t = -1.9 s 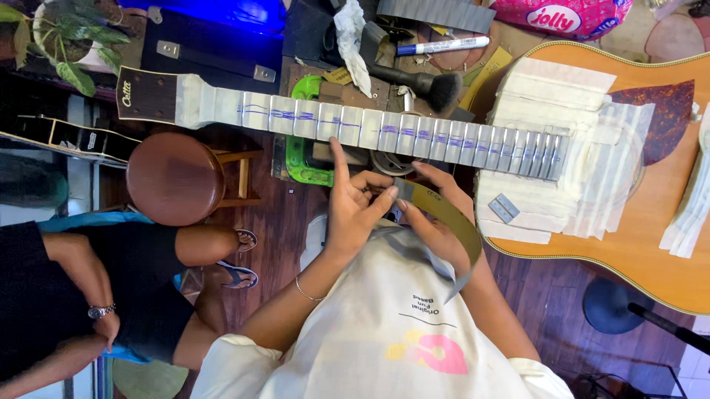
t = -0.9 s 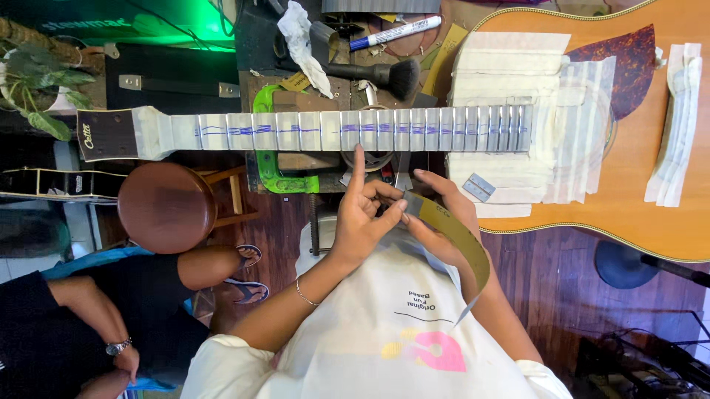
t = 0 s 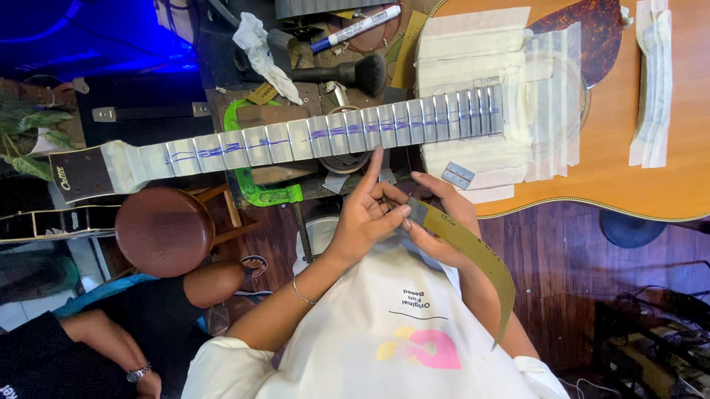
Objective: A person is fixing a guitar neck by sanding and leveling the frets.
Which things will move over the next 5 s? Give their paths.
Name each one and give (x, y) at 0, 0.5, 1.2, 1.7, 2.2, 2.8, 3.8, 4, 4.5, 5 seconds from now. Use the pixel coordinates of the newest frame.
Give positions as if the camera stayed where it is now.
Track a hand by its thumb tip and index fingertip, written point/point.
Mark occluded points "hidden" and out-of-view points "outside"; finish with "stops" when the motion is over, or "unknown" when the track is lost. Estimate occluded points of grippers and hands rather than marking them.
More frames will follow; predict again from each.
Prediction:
sandpaper strip, grey with yellow backing: (475, 250) (489, 256) (521, 268) (538, 278) (558, 281) (569, 281) (578, 282) (557, 282) (486, 274) (529, 282)
left hand: (405, 212)/(376, 152) (422, 215)/(403, 151) (438, 212)/(427, 147) (453, 211)/(446, 145) (472, 204)/(472, 142) (486, 201)/(485, 139) (491, 205)/(495, 155) (475, 207)/(478, 159) (423, 213)/(421, 196) (441, 219)/(435, 204)
right hand: (408, 218)/(419, 173) (423, 223)/(438, 176) (438, 219)/(456, 176) (450, 217)/(472, 174) (466, 212)/(493, 170) (474, 210)/(504, 169) (477, 207)/(503, 185) (465, 210)/(489, 192) (411, 216)/(429, 197) (433, 215)/(456, 204)

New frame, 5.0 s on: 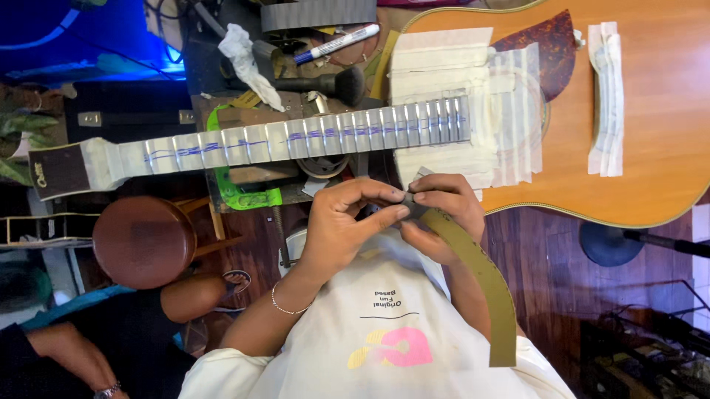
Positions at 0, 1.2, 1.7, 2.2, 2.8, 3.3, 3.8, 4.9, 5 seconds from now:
sandpaper strip, grey with yellow backing: (485, 269) (641, 262) (621, 216) (629, 233) (609, 224) (540, 192) (459, 145) (494, 141) (495, 144)
left hand: (404, 211)/(399, 196) (546, 230)/(550, 226) (573, 259)/(568, 255) (574, 253)/(586, 241) (540, 238)/(548, 222) (460, 203)/(452, 153) (399, 167)/(388, 122) (389, 104)/(388, 80) (388, 103)/(387, 83)
right hand: (399, 209)/(418, 197) (549, 212)/(547, 211) (559, 233)/(538, 224) (561, 243)/(555, 242) (534, 230)/(531, 224) (463, 199)/(461, 200) (418, 177)/(415, 175) (428, 124)/(437, 122) (427, 125)/(435, 122)

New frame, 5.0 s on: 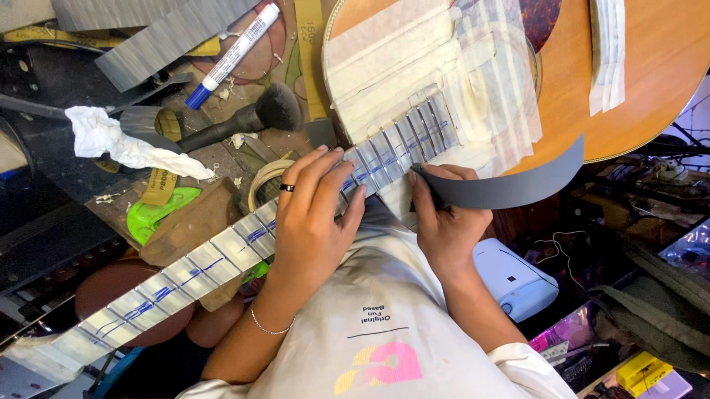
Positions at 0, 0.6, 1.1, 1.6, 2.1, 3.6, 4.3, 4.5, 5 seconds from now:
sandpaper strip, grey with yellow backing: (513, 190) (503, 126) (442, 61) (503, 194) (501, 154) (501, 192) (504, 158) (451, 80) (493, 139)
left hand: (363, 181)/(353, 162) (367, 184)/(358, 178) (366, 187)/(357, 181) (364, 190)/(357, 184) (364, 190)/(355, 185) (365, 195)/(358, 190) (369, 201)/(360, 194) stops
right hand: (415, 174)/(425, 169) (405, 143)/(412, 144) (398, 141)/(411, 137) (412, 171)/(420, 174) (407, 165)/(419, 171) (414, 179)/(428, 182) (409, 169)/(423, 174) (403, 144)/(412, 148) (407, 161)/(419, 165)

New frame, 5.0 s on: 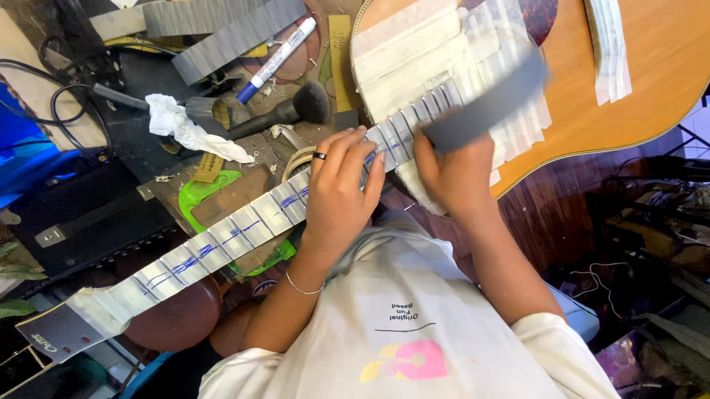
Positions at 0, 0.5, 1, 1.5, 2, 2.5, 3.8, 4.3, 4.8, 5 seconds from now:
sandpaper strip, grey with yellow backing: (494, 105) (505, 133) (520, 166) (500, 119) (495, 78) (509, 145) (463, 88) (470, 89) (514, 146) (470, 87)
right hand: (419, 131)/(429, 134) (424, 144)/(435, 148) (426, 155)/(432, 160) (414, 119)/(423, 115) (413, 119)/(425, 115) (422, 142)/(432, 141) (406, 115)/(422, 122) (412, 121)/(428, 121) (421, 143)/(434, 136) (405, 117)/(421, 125)

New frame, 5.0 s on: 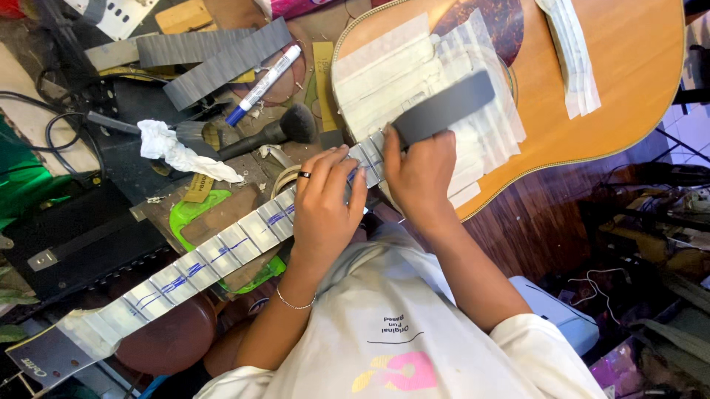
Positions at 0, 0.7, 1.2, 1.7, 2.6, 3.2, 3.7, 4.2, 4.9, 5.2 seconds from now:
sandpaper strip, grey with yellow backing: (446, 107) (447, 119) (447, 96) (485, 144) (460, 127) (475, 154) (456, 143) (434, 91) (504, 182) (503, 167)
right hand: (387, 137)/(402, 144) (388, 138)/(405, 152) (388, 137)/(406, 156) (397, 155)/(416, 173) (401, 150)/(419, 171) (405, 164)/(424, 188) (397, 145)/(415, 172) (388, 132)/(406, 153) (431, 172)/(437, 169) (421, 165)/(425, 164)

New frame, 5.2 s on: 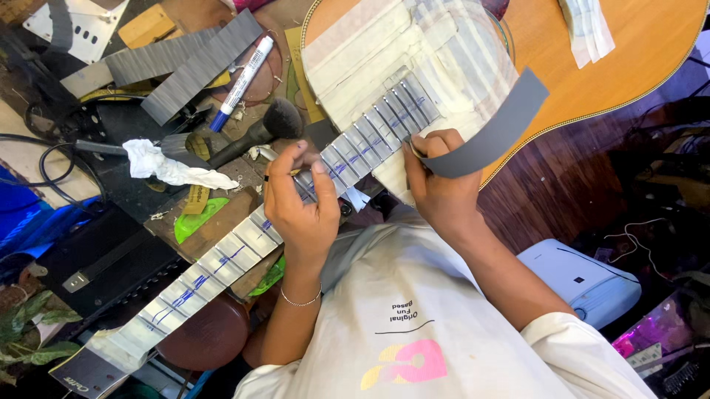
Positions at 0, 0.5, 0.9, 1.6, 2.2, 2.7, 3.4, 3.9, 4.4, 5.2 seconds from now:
sandpaper strip, grey with yellow backing: (497, 135) (479, 138) (461, 116) (469, 101) (433, 69) (383, 48) (461, 99) (427, 54) (402, 56) (438, 75)
left hand: (315, 161)/(304, 146) (310, 162)/(298, 145) (311, 162)/(309, 148) (318, 161)/(322, 155) stops
right hand: (408, 146)/(412, 144) (393, 139)/(406, 138) (392, 142)/(405, 140) (390, 134)/(405, 141) (378, 128)/(406, 140) (377, 121)/(397, 126) (387, 132)/(406, 145) (387, 124)/(397, 124) (387, 126)/(399, 128) (384, 129)/(402, 131)

